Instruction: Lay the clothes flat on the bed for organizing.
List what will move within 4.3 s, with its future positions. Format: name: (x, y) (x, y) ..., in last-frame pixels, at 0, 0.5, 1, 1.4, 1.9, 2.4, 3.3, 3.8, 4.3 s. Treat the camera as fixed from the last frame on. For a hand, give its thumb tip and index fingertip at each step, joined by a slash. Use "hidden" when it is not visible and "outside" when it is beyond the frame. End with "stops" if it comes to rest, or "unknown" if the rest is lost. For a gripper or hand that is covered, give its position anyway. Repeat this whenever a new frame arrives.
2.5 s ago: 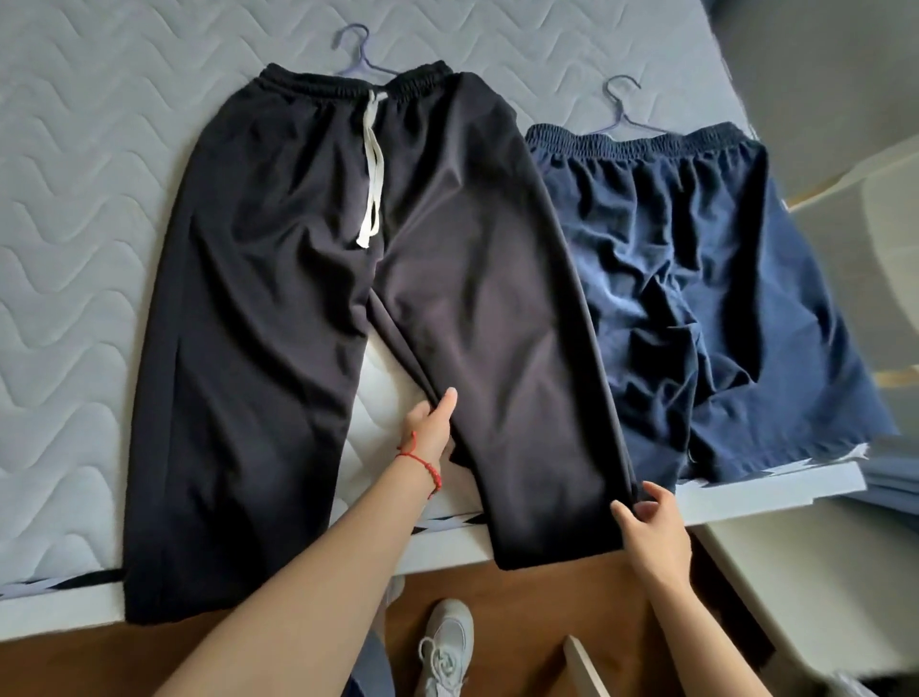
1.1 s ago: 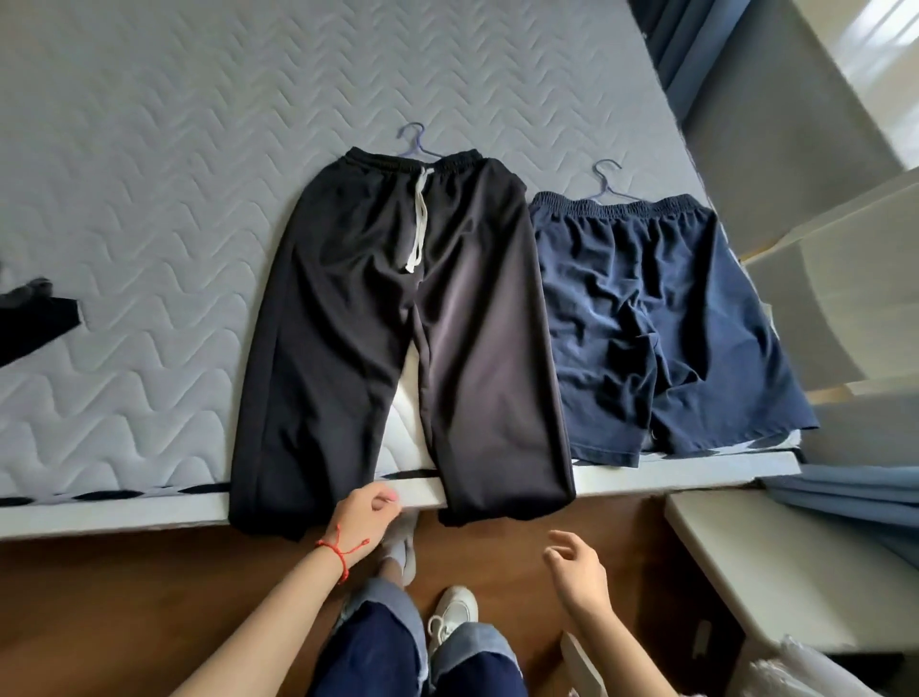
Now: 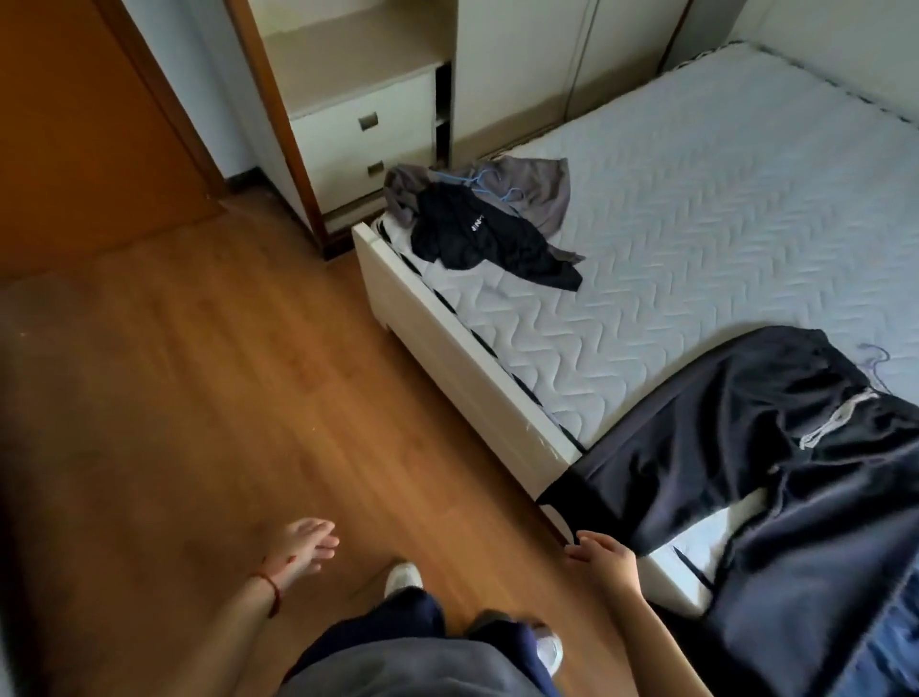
black Li-Ning T-shirt on blue hanger: (481, 237) (481, 237) (481, 237) (481, 237) (481, 237) (467, 264) (509, 137) (539, 82) (567, 107)
right hand: (584, 544)/(577, 539) (524, 460)/(517, 457) (488, 290)/(482, 289) (476, 239)/(472, 242) (503, 232)/(499, 238) (532, 224)/(536, 228) (610, 95)/(613, 99) outside outside

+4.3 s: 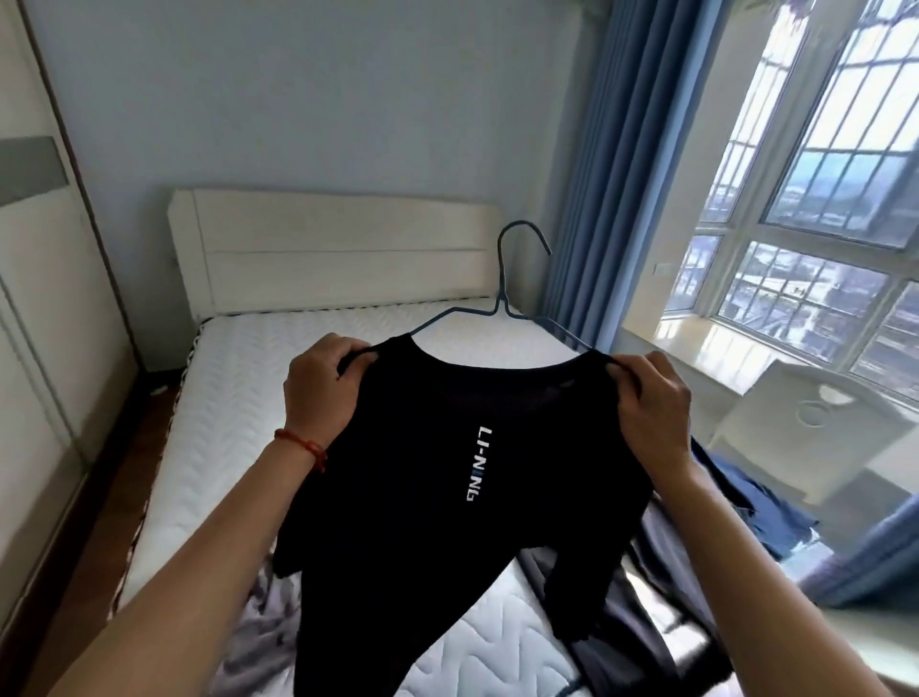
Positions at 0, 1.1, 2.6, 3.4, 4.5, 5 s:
black Li-Ning T-shirt on blue hanger: (445, 525) (494, 458) (459, 562) (472, 552) (449, 536) (447, 541)
left hand: (368, 350)/(370, 350) (423, 368)/(420, 370) (463, 553)/(443, 559) (439, 517)/(426, 520) (398, 447)/(392, 443) (364, 507)/(356, 506)
right hand: (614, 363)/(606, 360) (545, 359)/(542, 360) (530, 484)/(531, 479) (501, 479)/(500, 474) (467, 436)/(466, 435) (448, 503)/(445, 495)

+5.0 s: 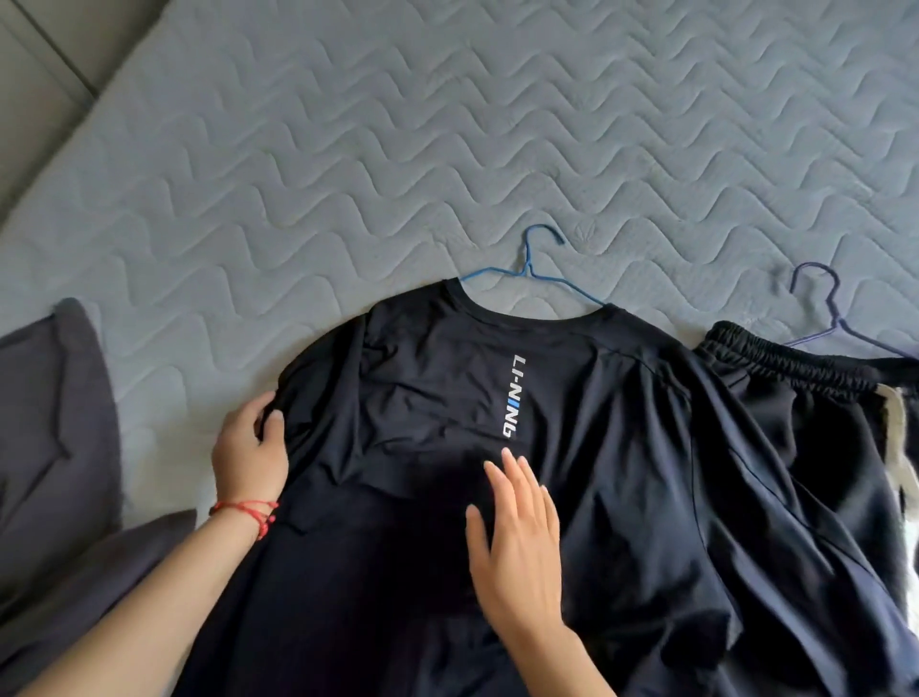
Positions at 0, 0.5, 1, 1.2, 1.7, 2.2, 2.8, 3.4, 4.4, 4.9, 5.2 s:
black Li-Ning T-shirt on blue hanger: (467, 532) (482, 532) (507, 537) (508, 534) (516, 522) (522, 520) (526, 524) (530, 526) (475, 538) (469, 508) (466, 518)
left hand: (274, 414)/(271, 396) (301, 369)/(299, 354) (364, 382)/(330, 354) (344, 382)/(333, 372) (238, 371)/(228, 378) (238, 419)/(230, 416) (212, 366)/(187, 386) (178, 385)/(158, 369) outside outside outside
right hand: (473, 508)/(485, 465) (475, 531)/(484, 487) (476, 529)/(485, 485) (476, 529)/(485, 485) (476, 530)/(487, 487) (476, 530)/(487, 487) (476, 530)/(487, 487) (476, 529)/(489, 485) outside outside outside

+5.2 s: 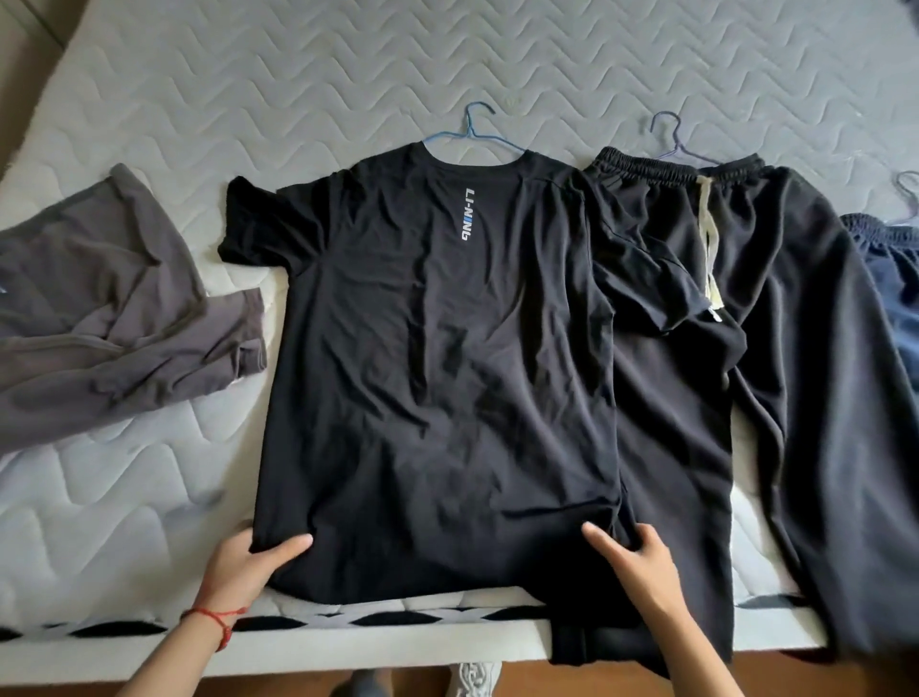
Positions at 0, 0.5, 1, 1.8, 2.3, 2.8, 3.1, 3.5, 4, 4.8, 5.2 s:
black Li-Ning T-shirt on blue hanger: (445, 366) (445, 370) (454, 376) (484, 314) stops
gray-brown T-shirt on blue hanger: (101, 316) (101, 316) (101, 316) (101, 316) (103, 385) outside outside hidden hidden outside outside
left hand: (311, 541)/(302, 528) (279, 565)/(265, 580) (257, 616)/(228, 603) outside outside outside outside unknown
right hand: (583, 527)/(605, 541) (621, 576)/(625, 601) (653, 595)/(654, 576) (71, 357)/(95, 358) (45, 351)/(68, 337) outside outside unknown

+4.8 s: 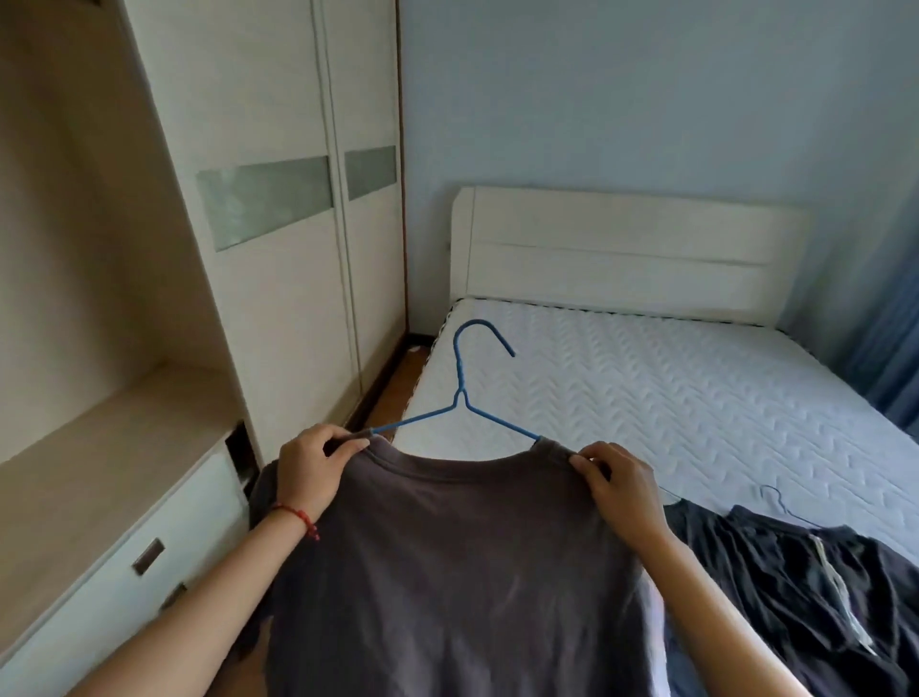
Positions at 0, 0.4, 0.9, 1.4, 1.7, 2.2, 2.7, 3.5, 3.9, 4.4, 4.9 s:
gray-brown T-shirt on blue hanger: (459, 589) (462, 550) (471, 486) (467, 534) (471, 542) (463, 566) (463, 564) (459, 579) (468, 566) (468, 566) (471, 537)
left hand: (362, 437)/(352, 436) (409, 413)/(400, 413) (438, 353)/(430, 353) (451, 422)/(441, 424) (469, 437)/(461, 417) (494, 545)/(487, 526) (493, 544)/(486, 526) (494, 544)/(489, 518) (465, 553)/(461, 538) (383, 494)/(375, 471) (364, 456)/(371, 461)
right hand: (576, 457)/(572, 462) (564, 446)/(560, 449) (564, 379)/(560, 382) (549, 445)/(548, 446) (539, 470)/(546, 464) (584, 527)/(601, 524) (635, 528)/(650, 540) (622, 604)/(638, 606) (500, 538)/(505, 527) (466, 558)/(475, 545) (465, 559)/(476, 542)

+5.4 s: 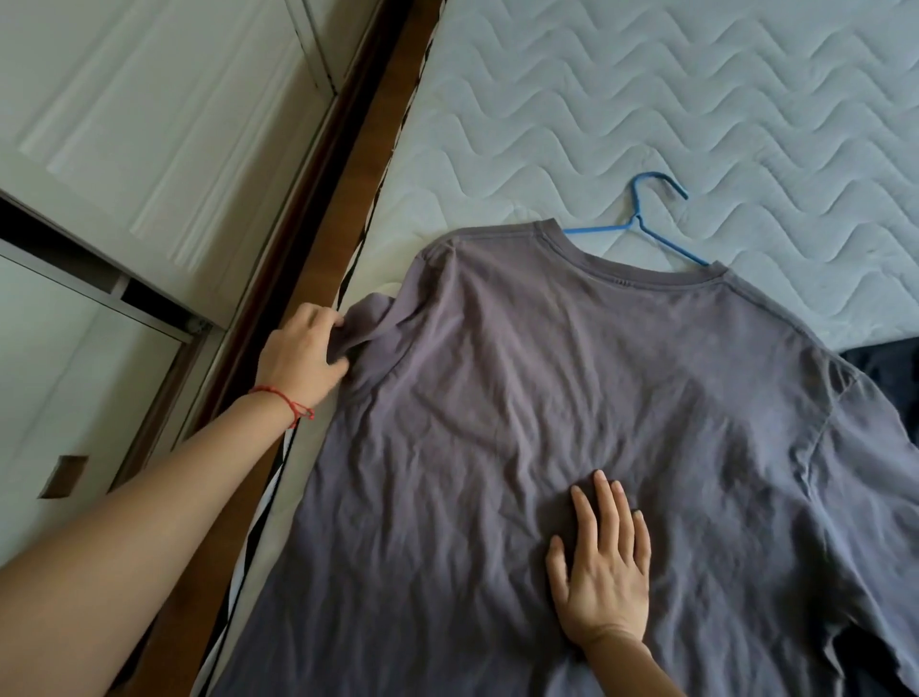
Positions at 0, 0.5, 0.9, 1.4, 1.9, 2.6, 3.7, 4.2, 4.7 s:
gray-brown T-shirt on blue hanger: (567, 481) (560, 482) (566, 480) (568, 491) (547, 579) (533, 570) (514, 520) (514, 520) (497, 484)
left hand: (338, 356)/(335, 323) (240, 230)/(238, 242) (326, 330)/(314, 371) (253, 411)/(225, 403) (285, 629)/(270, 598) outside outside/(470, 624) (581, 348)/(561, 311) (544, 261)/(535, 249)
right hand: (556, 533)/(579, 484) (557, 532)/(580, 484) (557, 532)/(580, 484) (559, 534)/(579, 491) (632, 658)/(657, 605) outside (698, 667)/(712, 608) (699, 583)/(719, 536) (689, 585)/(713, 531)

